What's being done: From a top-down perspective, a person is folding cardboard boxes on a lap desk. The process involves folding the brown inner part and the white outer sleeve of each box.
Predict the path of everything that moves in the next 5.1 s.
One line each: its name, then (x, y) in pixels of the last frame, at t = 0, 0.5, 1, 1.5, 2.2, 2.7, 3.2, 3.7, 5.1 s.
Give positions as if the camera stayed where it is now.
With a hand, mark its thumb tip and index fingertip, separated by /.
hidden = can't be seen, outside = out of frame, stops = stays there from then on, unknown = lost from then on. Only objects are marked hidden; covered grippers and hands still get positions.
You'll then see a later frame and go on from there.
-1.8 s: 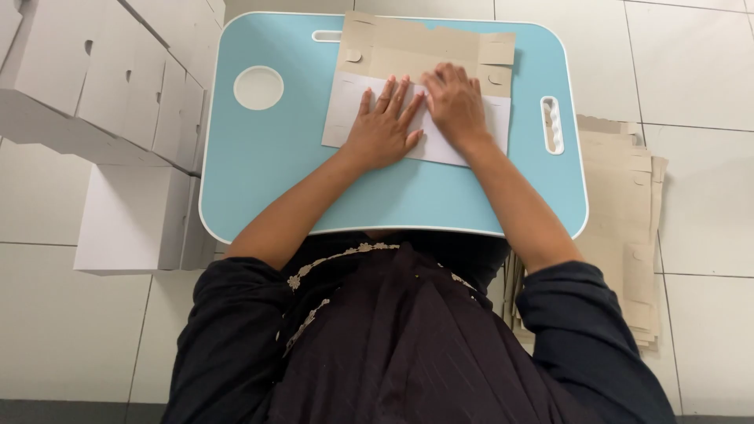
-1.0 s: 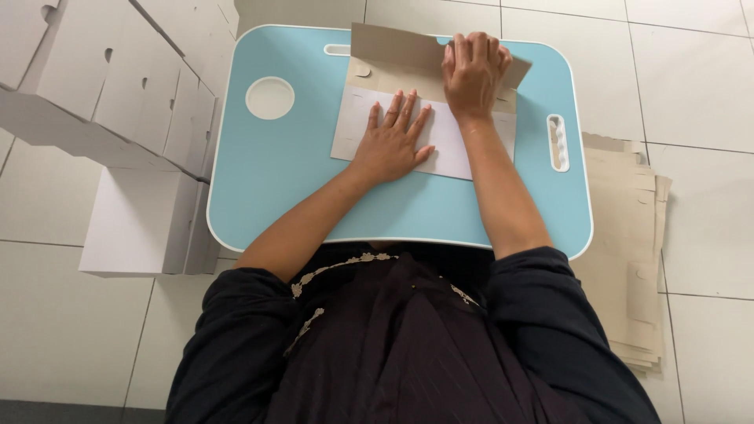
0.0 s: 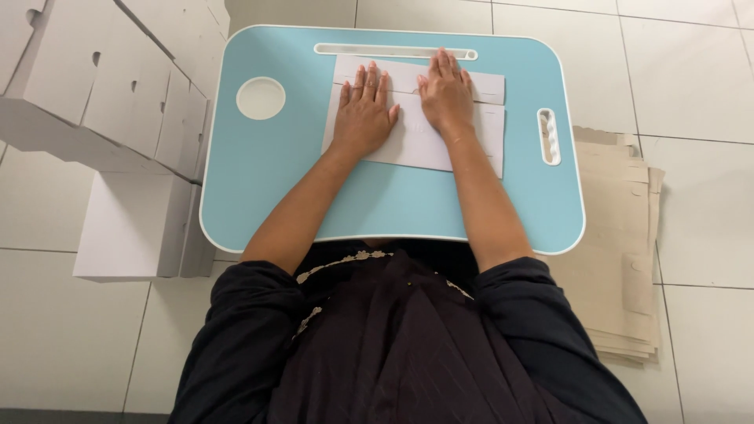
white and brown cardboard box: (416, 113) (418, 113) (417, 112) (419, 114) (421, 113) (423, 114) (423, 120) (423, 127) (418, 153)
left hand: (398, 106)/(384, 72) (398, 106)/(384, 72) (442, 109)/(440, 78) (374, 99)/(360, 65) (416, 109)/(408, 72) (379, 94)/(358, 61) (354, 95)/(343, 62) (373, 106)/(377, 89) (343, 251)/(334, 212)
right hand: (420, 77)/(434, 54) (441, 92)/(456, 68) (453, 90)/(467, 66) (427, 85)/(457, 64) (459, 95)/(476, 71) (463, 95)/(474, 73) (441, 104)/(461, 104) (442, 100)/(470, 109) (477, 251)/(486, 214)

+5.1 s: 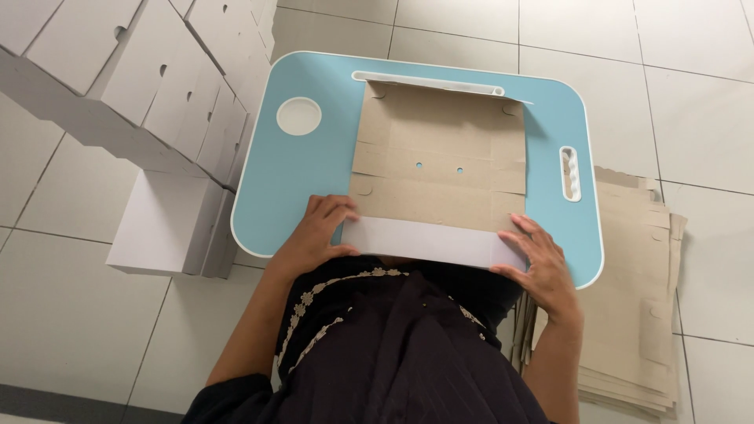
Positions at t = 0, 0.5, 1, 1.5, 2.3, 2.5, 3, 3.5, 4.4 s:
white and brown cardboard box: (441, 171) (439, 168) (433, 159) (424, 160) (435, 154) (430, 153) (428, 157) (426, 160) (434, 155)
left hand: (362, 256)/(356, 219) (359, 244)/(369, 213) (364, 235)/(362, 244) (418, 281)/(431, 230) (433, 262)/(460, 237) (435, 265)/(462, 240) (341, 177)/(353, 148) (350, 169)/(357, 137) (457, 162)/(463, 137)
right hand: (490, 269)/(501, 235) (500, 252)/(510, 219) (501, 243)/(491, 240) (456, 241)/(455, 229) (506, 158)/(507, 138) (470, 153)/(469, 132) (449, 170)/(455, 148) (447, 170)/(453, 148) (484, 140)/(496, 111)

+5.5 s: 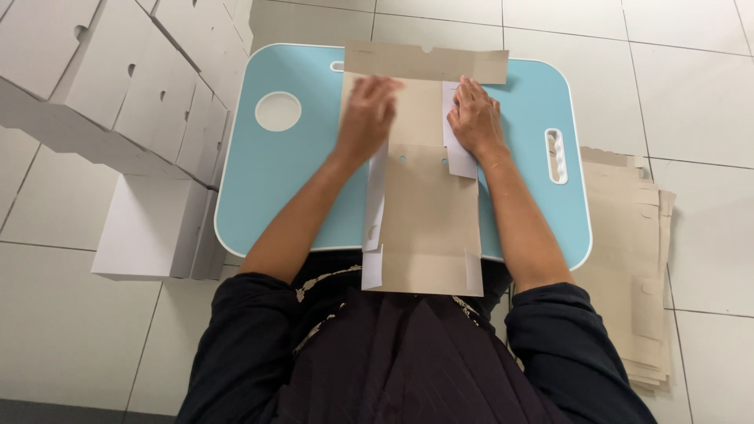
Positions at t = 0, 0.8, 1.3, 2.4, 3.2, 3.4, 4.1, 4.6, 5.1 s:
white and brown cardboard box: (424, 167) (424, 166) (427, 166) (425, 165) (416, 155) (416, 145) stops
left hand: (389, 95)/(403, 86) (338, 81)/(335, 56) (382, 105)/(387, 92) (398, 92)/(391, 72) (403, 219)/(395, 180) (400, 206)/(393, 168) (387, 261)/(381, 231) (386, 263)/(374, 220) (373, 224)/(369, 209)
right hand: (457, 108)/(457, 89) (455, 106)/(456, 95) (454, 105)/(463, 81) (451, 97)/(455, 75) (414, 225)/(434, 181) (421, 214)/(438, 170) (438, 264)/(441, 233) (440, 269)/(452, 231) (451, 237)/(451, 226)

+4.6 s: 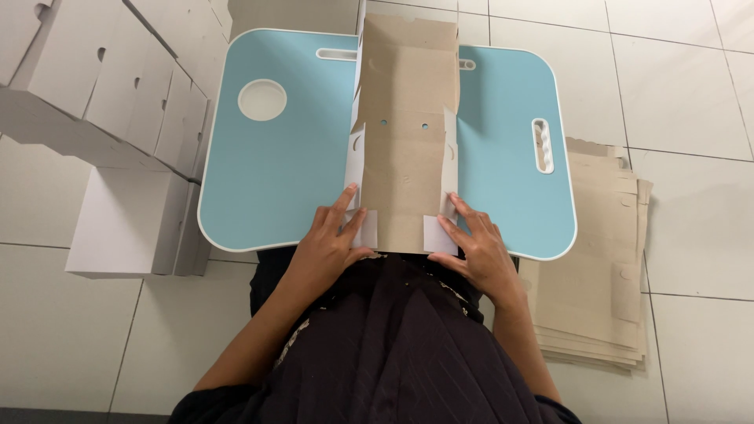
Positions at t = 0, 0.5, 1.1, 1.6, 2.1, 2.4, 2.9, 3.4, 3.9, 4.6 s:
white and brown cardboard box: (404, 132) (403, 128) (399, 133) (382, 122) (376, 117) (380, 120) (415, 119) (424, 124) stops
left hand: (375, 252)/(362, 209) (361, 213)/(357, 198) (331, 192)/(326, 193) (405, 223)/(400, 226) (391, 208)/(394, 195) (402, 217)/(407, 206) (340, 180)/(356, 162) (391, 205)/(384, 175) (390, 203)/(382, 167) (400, 195)/(385, 161)
right hand: (429, 256)/(440, 219) (440, 224)/(439, 214) (444, 206)/(451, 220) (422, 207)/(415, 209) (420, 207)/(431, 175) (414, 203)/(427, 183) (489, 176)/(488, 176) (396, 230)/(403, 215) (412, 211)/(416, 199) (405, 208)/(404, 195)

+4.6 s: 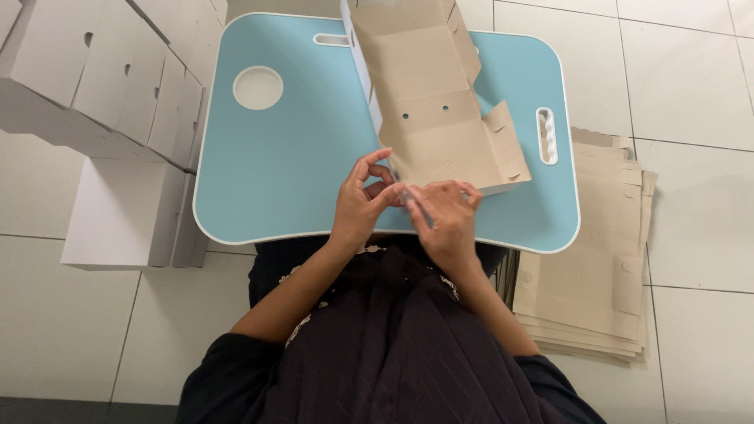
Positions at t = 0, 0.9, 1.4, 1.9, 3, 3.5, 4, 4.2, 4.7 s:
white and brown cardboard box: (428, 108) (393, 95) (404, 82) (404, 84) (414, 78) (417, 66) (414, 66) stops
left hand: (402, 186)/(387, 151) (430, 70)/(416, 68) (433, 78)/(442, 77) (440, 100)/(452, 91) (359, 81)/(351, 73) (351, 71)/(347, 57) (353, 67)/(349, 56) (355, 65)/(356, 57) (357, 69)/(340, 37)
right hand: (408, 200)/(407, 186) (446, 109)/(473, 136) (478, 86)/(473, 104) (473, 85)/(473, 111) (363, 71)/(380, 88) (376, 69)/(367, 80) (370, 78)/(373, 86) (369, 85)/(381, 93) (459, 29)/(448, 21)

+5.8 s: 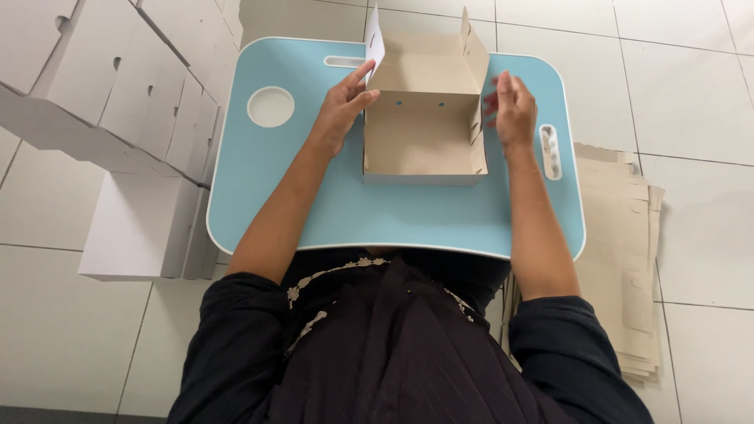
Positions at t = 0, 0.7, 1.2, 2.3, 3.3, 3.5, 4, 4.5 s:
white and brown cardboard box: (424, 106) (416, 119) (423, 126) (390, 104) (391, 98) (391, 98) (381, 106) (381, 105)
left hand: (377, 93)/(375, 61) (369, 96)/(375, 79) (362, 103)/(383, 99) (434, 80)/(465, 68) (438, 101)/(451, 72) (441, 102)/(453, 72) (444, 107)/(456, 80) (443, 107)/(456, 84)
right hand: (506, 72)/(489, 84) (488, 89)/(462, 94) (465, 108)/(501, 87) (453, 127)/(468, 100) (476, 112)/(455, 101) (480, 110)/(463, 94) (478, 105)/(464, 101) (470, 108)/(464, 113)

